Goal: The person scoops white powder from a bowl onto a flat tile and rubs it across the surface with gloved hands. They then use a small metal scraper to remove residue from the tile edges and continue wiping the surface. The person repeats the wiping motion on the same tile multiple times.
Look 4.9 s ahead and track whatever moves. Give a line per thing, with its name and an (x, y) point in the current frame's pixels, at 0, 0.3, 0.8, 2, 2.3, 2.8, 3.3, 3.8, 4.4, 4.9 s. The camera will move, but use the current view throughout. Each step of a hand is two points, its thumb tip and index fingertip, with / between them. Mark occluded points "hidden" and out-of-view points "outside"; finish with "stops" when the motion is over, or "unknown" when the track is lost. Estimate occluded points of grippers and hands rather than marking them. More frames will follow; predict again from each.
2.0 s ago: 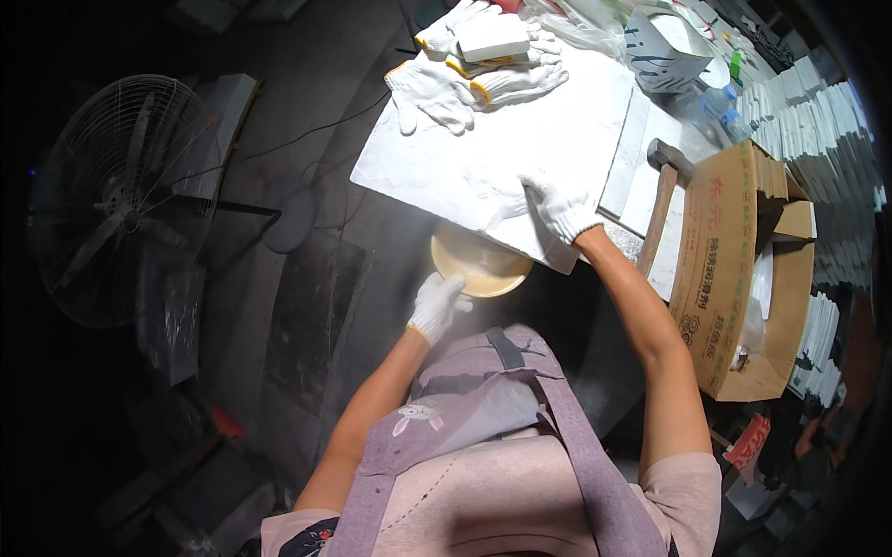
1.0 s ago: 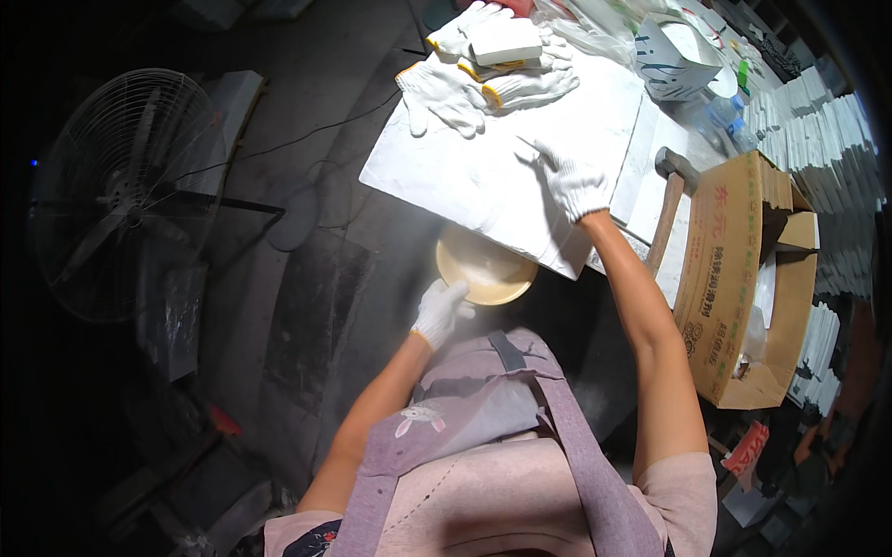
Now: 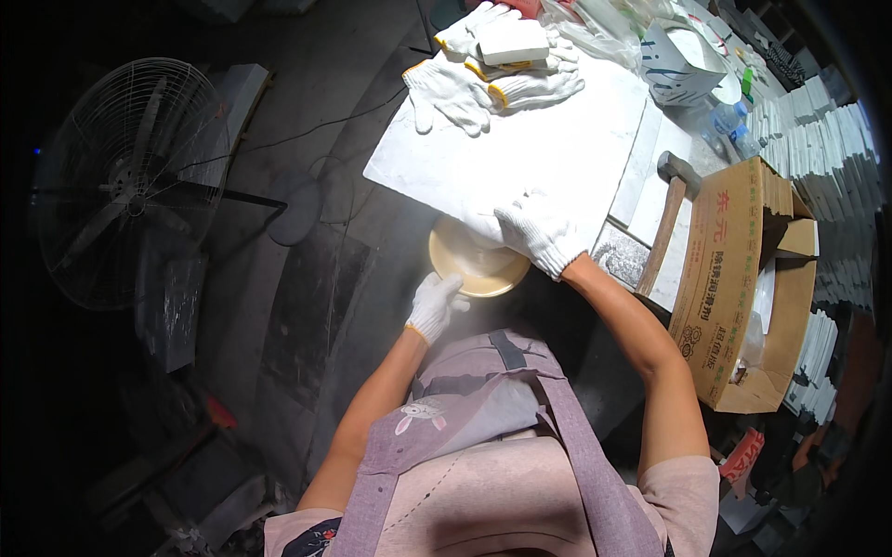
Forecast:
yellow plastic bowl: (479, 255) (479, 255) (483, 260) (491, 271) (496, 272) (492, 273) (472, 263) (472, 262) (473, 269) (482, 269)
small metal scraper: (493, 199) (479, 227) (479, 147) (553, 206) (570, 221) (516, 197) (457, 175) (520, 194) hidden hidden
left hand: (459, 275)/(457, 275) (459, 276)/(458, 278) (461, 280)/(461, 278) (471, 288)/(471, 288) (470, 292)/(471, 292) (470, 293)/(471, 293) (450, 288)/(448, 288) (449, 287)/(448, 288) (457, 292)/(456, 289) (457, 292)/(456, 289)
right hand: (511, 221)/(501, 211) (501, 219)/(489, 208) (503, 161)/(494, 154) (529, 246)/(525, 223) (575, 241)/(568, 218) (523, 249)/(520, 226) (470, 187)/(465, 170) (532, 209)/(525, 185) (505, 248)/(501, 240) (549, 259)/(538, 245)

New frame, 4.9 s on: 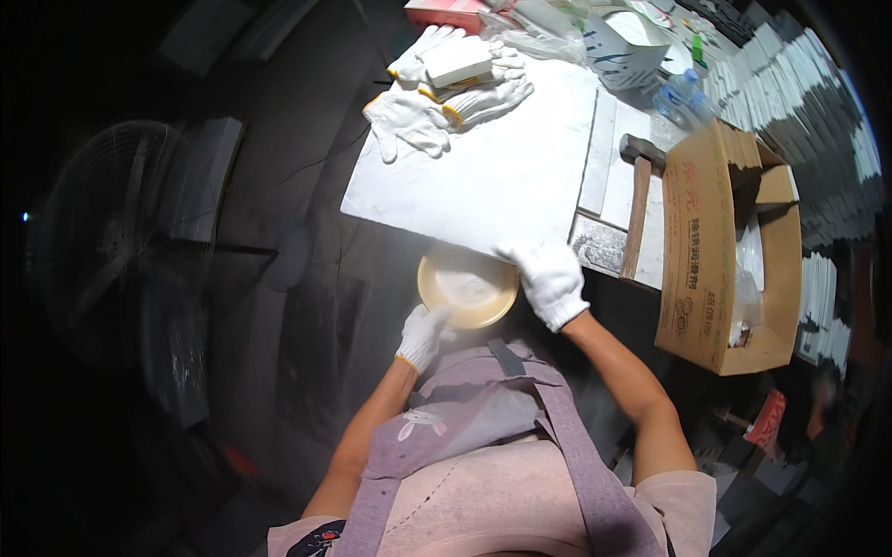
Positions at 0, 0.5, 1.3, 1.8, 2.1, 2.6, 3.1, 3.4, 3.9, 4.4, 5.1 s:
yellow plastic bowl: (468, 283) (468, 300) (569, 452) (617, 485) (649, 487) (671, 519) (654, 549) outside outside outside outside
small metal scraper: hidden hidden (532, 495) (535, 527) (574, 518) (559, 530) (541, 545) (534, 542) hidden hidden outside
left hand: (447, 308)/(446, 306) (435, 311)/(444, 307) (552, 439)/(547, 436) (623, 471)/(622, 468) (663, 473)/(663, 471) (687, 504)/(690, 502) (674, 538)/(678, 536) outside outside outside outside
right hand: (525, 260)/(513, 249) (537, 362)/(545, 349) (522, 493)/(524, 491) (531, 524)/(534, 521) (574, 518)/(575, 513) (565, 526)/(565, 524) (550, 542)/(545, 535) (537, 543)/(532, 535) (533, 535)/(533, 529) outside outside

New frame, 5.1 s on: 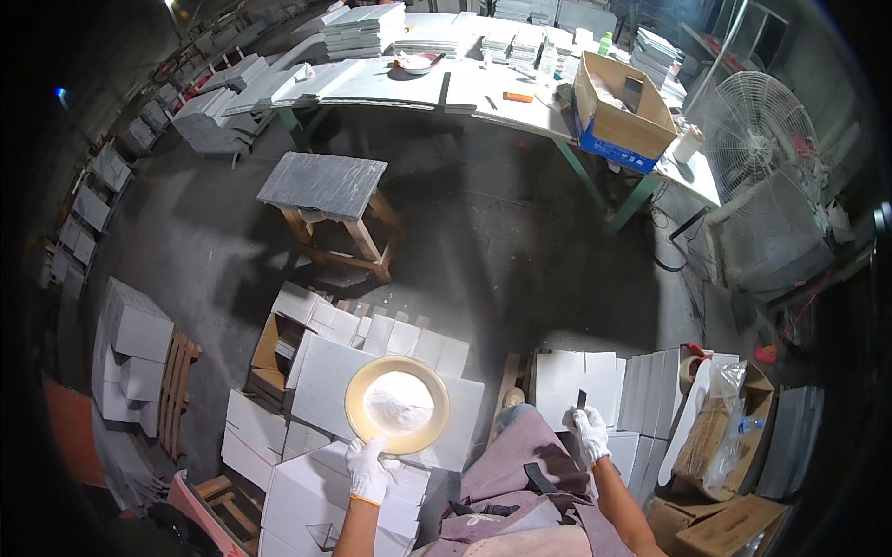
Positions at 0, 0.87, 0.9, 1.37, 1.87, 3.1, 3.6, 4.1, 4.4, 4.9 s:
yellow plastic bowl: (397, 405) (470, 240) (468, 234) (364, 208) (345, 258) (336, 217) (357, 130) (392, 60) (399, 52) (403, 51)
small metal scraper: (581, 401) (581, 242) (580, 236) (567, 145) (334, 198) hidden (476, 77) (441, 42) (431, 45) (432, 47)
left hand: (381, 438)/(379, 431) (494, 245)/(493, 246) (493, 239)/(492, 241) (351, 228)/(356, 227) (332, 274)/(330, 275) (327, 230)/(327, 231) (343, 141)/(340, 143) (380, 65)/(378, 69) (389, 56)/(388, 60) (392, 54)/(391, 60)
right hand: (579, 412)/(575, 412) (614, 308)/(607, 313) (611, 303)/(604, 308) (585, 158)/(576, 161) (343, 196)/(342, 196) (395, 117)/(391, 110) (473, 82)/(470, 85) (439, 46)/(437, 49) (429, 48)/(427, 53) (429, 50)/(428, 53)

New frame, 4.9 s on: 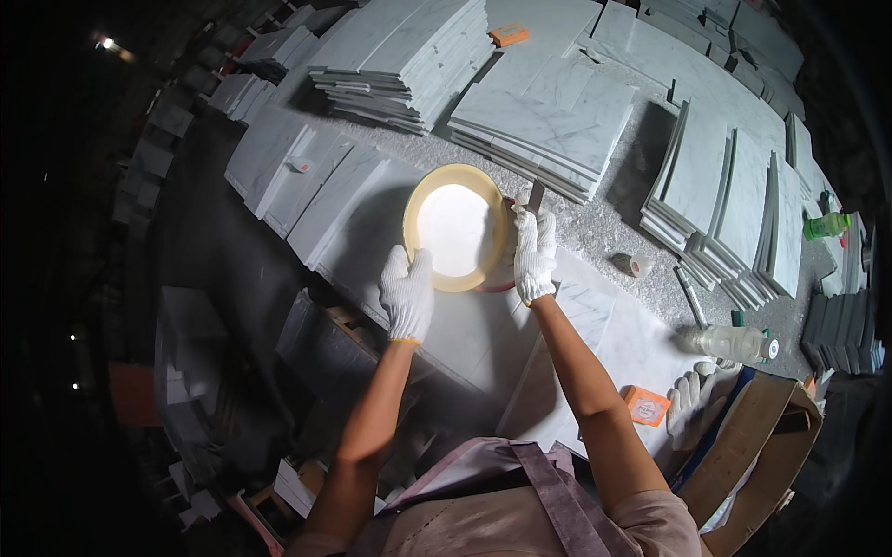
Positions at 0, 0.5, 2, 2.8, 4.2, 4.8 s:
yellow plastic bowl: (454, 228) (460, 225) (467, 213) (384, 262) (342, 409) (359, 406)
small metal scraper: (535, 196) (538, 198) (538, 197) (581, 252) (526, 296) (557, 422)
red bowl of white powder: (502, 251) (498, 252) (489, 250) (494, 248) (513, 286) (515, 289)
left hand: (424, 251)/(421, 266) (431, 247)/(423, 262) (443, 251)/(428, 258) (361, 302)/(358, 295) (333, 441)/(336, 435) (341, 438)/(346, 430)
right hand: (526, 214)/(524, 208) (529, 215)/(523, 209) (531, 216)/(524, 213) (572, 274)/(564, 265) (518, 308)/(527, 309) (553, 443)/(553, 429)

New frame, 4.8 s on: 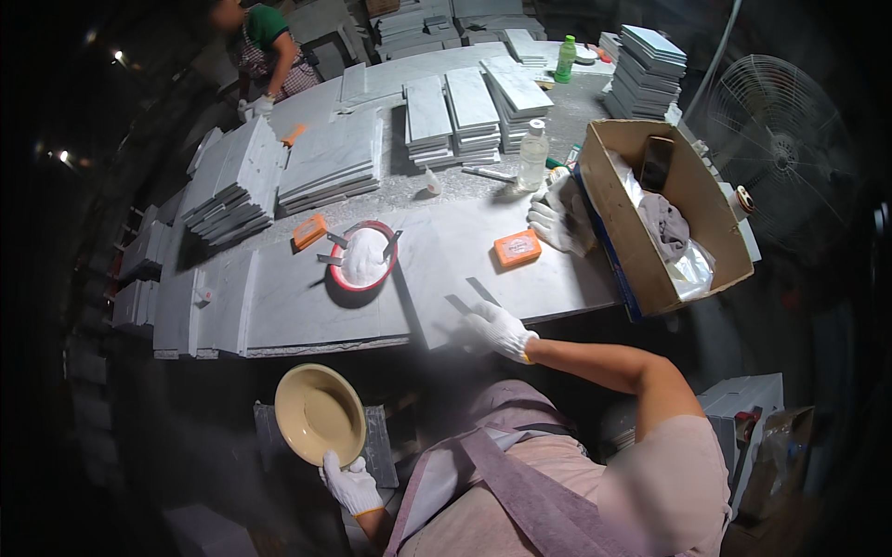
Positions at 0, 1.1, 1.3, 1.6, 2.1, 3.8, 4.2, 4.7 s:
yellow plastic bowl: (321, 415) (375, 425) (380, 426) (372, 420) (367, 408) (370, 399) (374, 377) (411, 426)
small metal scraper: (457, 304) (396, 279) hidden hidden hidden (389, 256) (401, 277) (417, 304)
left hand: (324, 453)/(327, 449) (388, 462)/(386, 460) (395, 463)/(393, 460) (388, 458)/(388, 455) (379, 447)/(381, 445) (397, 438)/(377, 433) (377, 418)/(374, 414) (425, 461)/(427, 456)
right hand: (467, 318)/(465, 316) (409, 303)/(401, 303) (401, 305)/(396, 300) (404, 299)/(397, 297) (428, 298)/(425, 296) (398, 264)/(385, 261) (406, 288)/(402, 291) (432, 314)/(426, 321)

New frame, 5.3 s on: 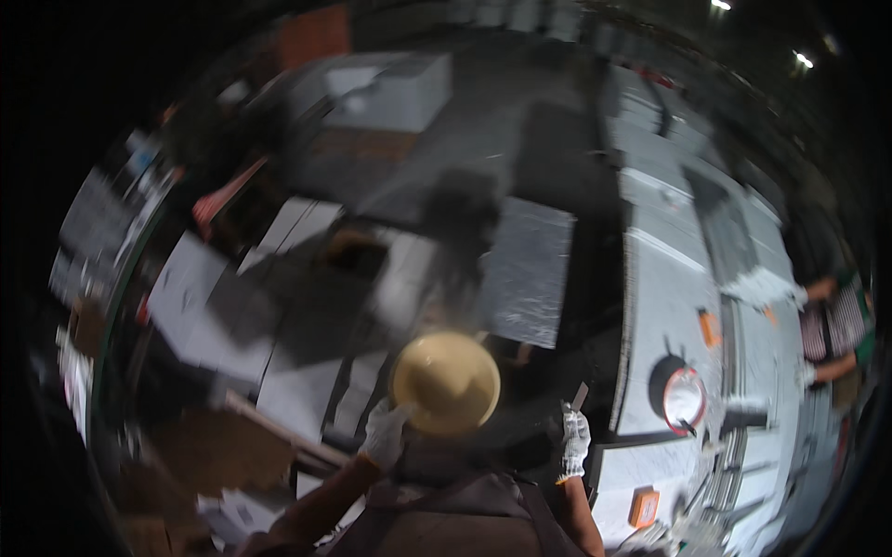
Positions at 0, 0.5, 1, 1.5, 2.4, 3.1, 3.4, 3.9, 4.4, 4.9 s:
yellow plastic bowl: (446, 383) (350, 447) (326, 523) (280, 540) (204, 462) (149, 426) (138, 445) (139, 441) (122, 332) (120, 354)
small metal scraper: (580, 397) (449, 378) hidden hidden (173, 293) (187, 290) (181, 296) (185, 296) (166, 283) (164, 264)
left hand: (410, 407)/(413, 399) (362, 478)/(352, 469) (347, 542)/(339, 535) (300, 556)/(293, 555) (217, 480)/(220, 480) (155, 443)/(158, 443) (142, 457)/(145, 457) (143, 452)/(146, 452) (118, 347)/(120, 349) (120, 364)/(121, 363)
right hand: (565, 416)/(564, 409) (455, 378)/(451, 377) (363, 407)/(359, 408) (297, 399)/(294, 401) (178, 300)/(178, 300) (191, 296)/(191, 294) (183, 300)/(187, 297) (187, 300)/(191, 299) (164, 287)/(168, 292) (164, 272)/(165, 275)

